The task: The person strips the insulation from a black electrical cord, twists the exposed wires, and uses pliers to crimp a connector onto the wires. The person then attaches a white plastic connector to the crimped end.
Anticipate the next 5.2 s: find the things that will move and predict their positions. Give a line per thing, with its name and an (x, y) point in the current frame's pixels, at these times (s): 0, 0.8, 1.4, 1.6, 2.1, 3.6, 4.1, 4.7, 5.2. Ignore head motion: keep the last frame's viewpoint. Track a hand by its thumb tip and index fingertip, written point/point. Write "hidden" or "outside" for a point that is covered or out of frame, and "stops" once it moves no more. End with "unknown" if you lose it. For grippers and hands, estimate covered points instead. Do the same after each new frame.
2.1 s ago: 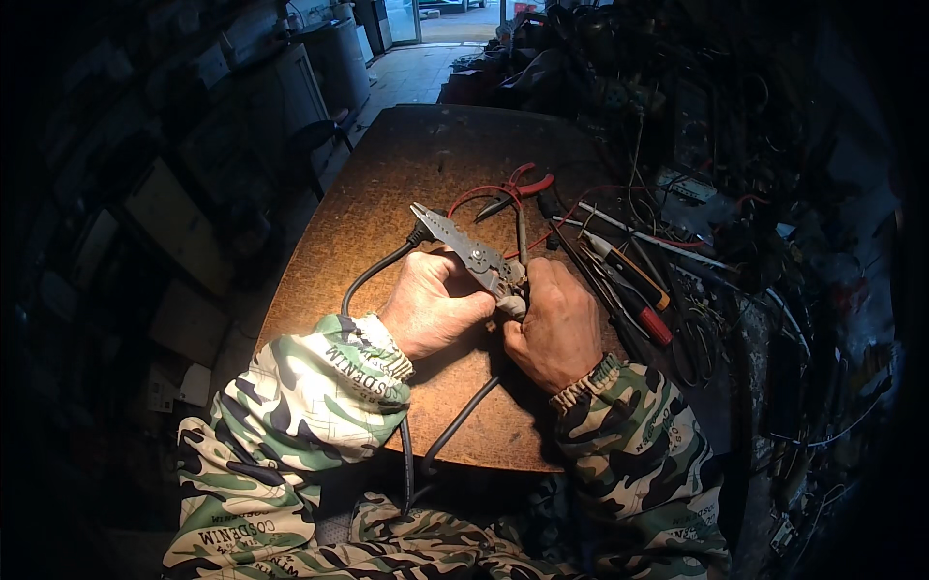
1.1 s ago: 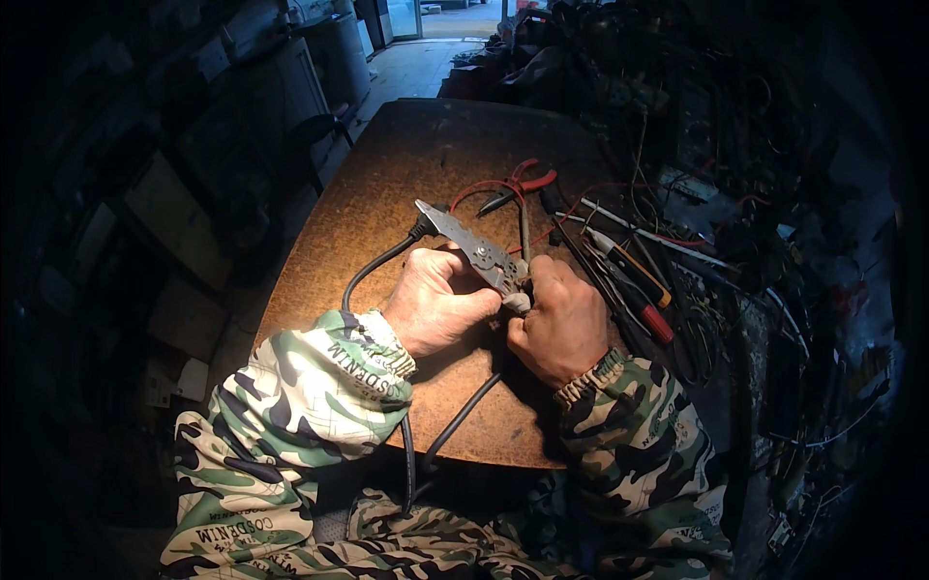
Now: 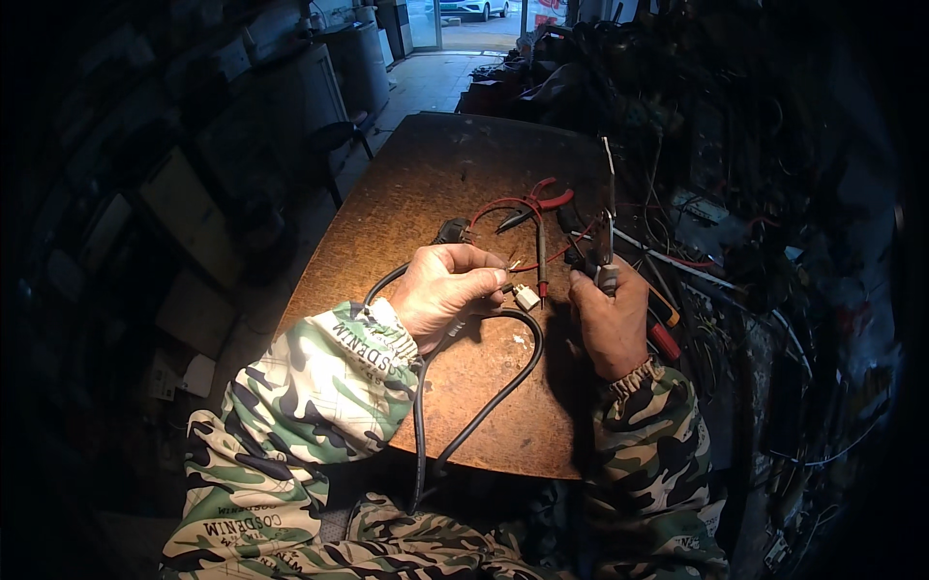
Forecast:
metal wire stripping and crimping pliers: (605, 244) (591, 262) (561, 282) (561, 285) (561, 285) (562, 288) stops
black electrical cord: (420, 399) (412, 377) (411, 378) (411, 379) (413, 381) (407, 381) (408, 383) stops
left hand: (501, 273)/(503, 267) (475, 246)/(483, 246) (478, 253)/(485, 250) (477, 256)/(485, 255) (479, 256)/(487, 256) (481, 260)/(485, 260) (481, 261)/(488, 263) (480, 263)/(488, 266) (485, 254)/(493, 258)
right hand: (574, 274)/(575, 283) (605, 304)/(606, 273) (592, 316)/(596, 277) (594, 315)/(598, 275) (595, 315)/(599, 276) (595, 316)/(600, 282) (599, 316)/(598, 279) (597, 316)/(601, 280) (592, 321)/(596, 282)

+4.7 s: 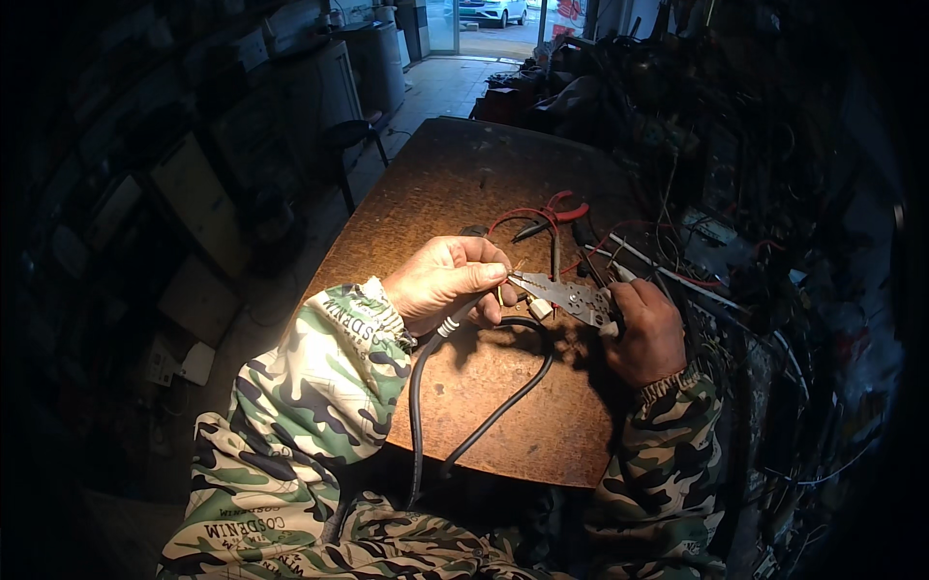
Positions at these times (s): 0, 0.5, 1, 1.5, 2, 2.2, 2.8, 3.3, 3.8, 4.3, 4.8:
metal wire stripping and crimping pliers: (576, 300) (573, 302) (561, 306) (566, 309) (566, 310) (566, 310) (553, 314) (556, 314) (573, 322) (569, 323) (566, 323)
black electrical cord: (415, 383) (411, 385) (405, 389) (408, 387) (412, 388) (412, 388) (404, 387) (398, 395) stops
left hand: (500, 264)/(506, 268) (507, 254)/(513, 260) (502, 251)/(504, 262) (500, 248)/(502, 261) (498, 247)/(501, 263) (499, 248)/(503, 261) (502, 252)/(500, 263) (496, 261)/(497, 265) (497, 243)/(500, 259) (498, 242)/(507, 248) (498, 250)/(503, 257)
right hand: (608, 327)/(615, 290) (602, 331)/(610, 292) (596, 344)/(602, 303) (598, 349)/(598, 316) (595, 350)/(599, 319) (594, 350)/(599, 321) (590, 350)/(593, 321) (584, 356)/(581, 343) (579, 368)/(574, 354) (574, 371)/(570, 357) (567, 372)/(558, 359)

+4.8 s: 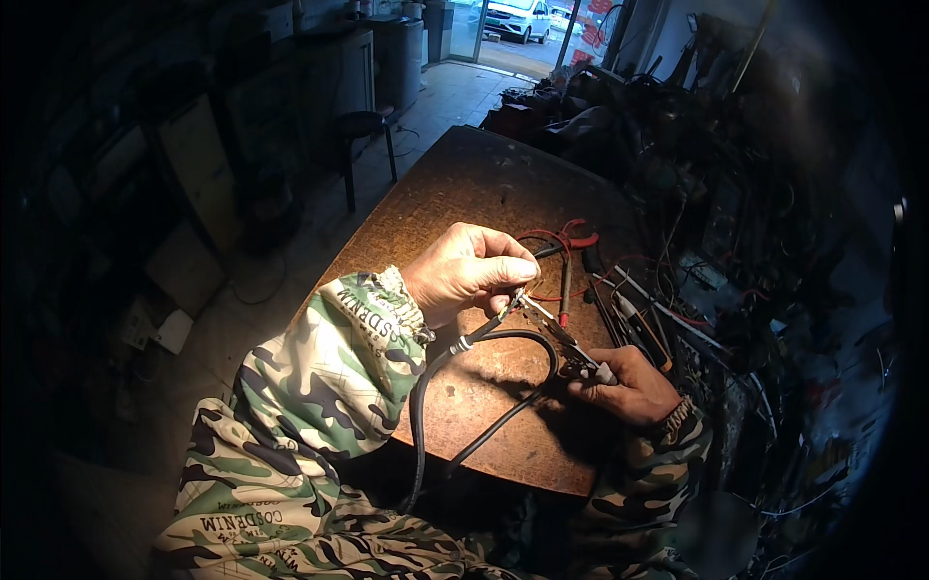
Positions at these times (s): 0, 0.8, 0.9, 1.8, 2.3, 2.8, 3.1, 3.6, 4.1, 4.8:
left hand: (532, 266)/(532, 273) (533, 268)/(536, 275) (534, 266)/(539, 273) (534, 271)/(536, 277) (532, 280)/(533, 279) (533, 278)/(535, 278) (531, 278)/(536, 277) (530, 277)/(531, 277) (530, 279)/(530, 277) (526, 287)/(524, 295)
right hand: (571, 388)/(561, 376) (569, 388)/(559, 375) (571, 389)/(560, 376) (571, 390)/(560, 379) (577, 391)/(567, 387) (574, 393)/(569, 389) (575, 392)/(569, 389) (573, 389)/(570, 385) (577, 389)/(572, 383) (574, 389)/(577, 391)

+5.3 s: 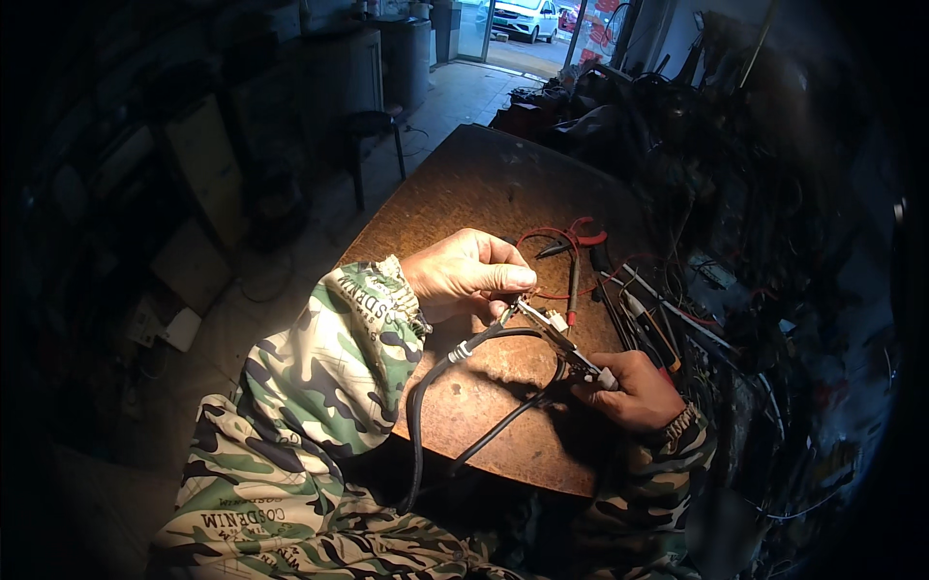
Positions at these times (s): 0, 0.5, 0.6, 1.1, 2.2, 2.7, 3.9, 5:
right hand: (576, 386)/(576, 382) (586, 384)/(587, 378) (585, 384)/(588, 380) (585, 383)/(584, 379) (585, 383)/(583, 379) (582, 388)/(576, 373) (577, 384)/(578, 377) (580, 378)/(587, 357)

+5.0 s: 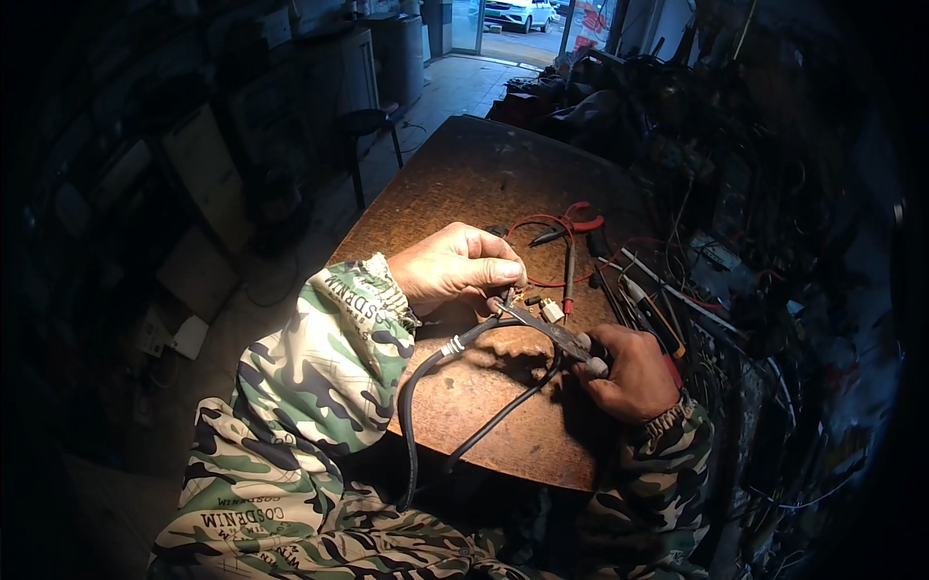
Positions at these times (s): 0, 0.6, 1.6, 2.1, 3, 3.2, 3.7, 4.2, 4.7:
metal wire stripping and crimping pliers: (563, 338) (578, 339) (578, 341) (578, 342) (579, 340) (580, 339) (583, 336) (584, 325) (582, 326)
left hand: (523, 271)/(527, 280) (525, 268)/(530, 275) (523, 271)/(524, 280) (524, 273)/(526, 283) (528, 275)/(532, 283) (529, 274)/(534, 281) (526, 305)/(525, 277) (522, 292)/(524, 268) (517, 292)/(524, 271)
right hand: (585, 373)/(592, 352) (596, 370)/(601, 357) (593, 369)/(594, 360) (593, 368)/(594, 359) (595, 369)/(596, 360) (595, 369)/(598, 361) (597, 367)/(602, 360) (604, 359)/(606, 339) (604, 361)/(606, 336)

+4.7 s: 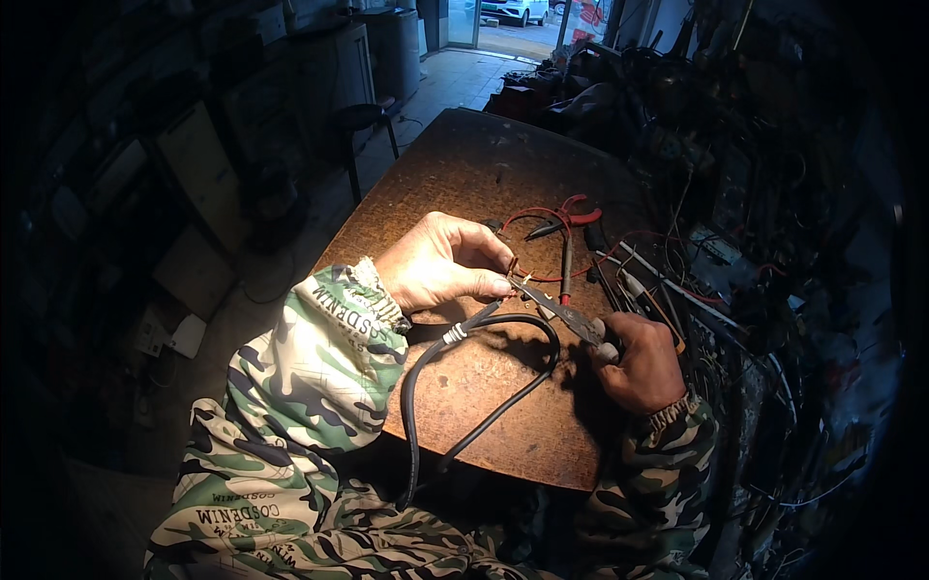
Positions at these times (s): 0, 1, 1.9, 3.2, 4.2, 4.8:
left hand: (506, 290)/(514, 268) (508, 304)/(522, 286) (513, 297)/(521, 276) stops

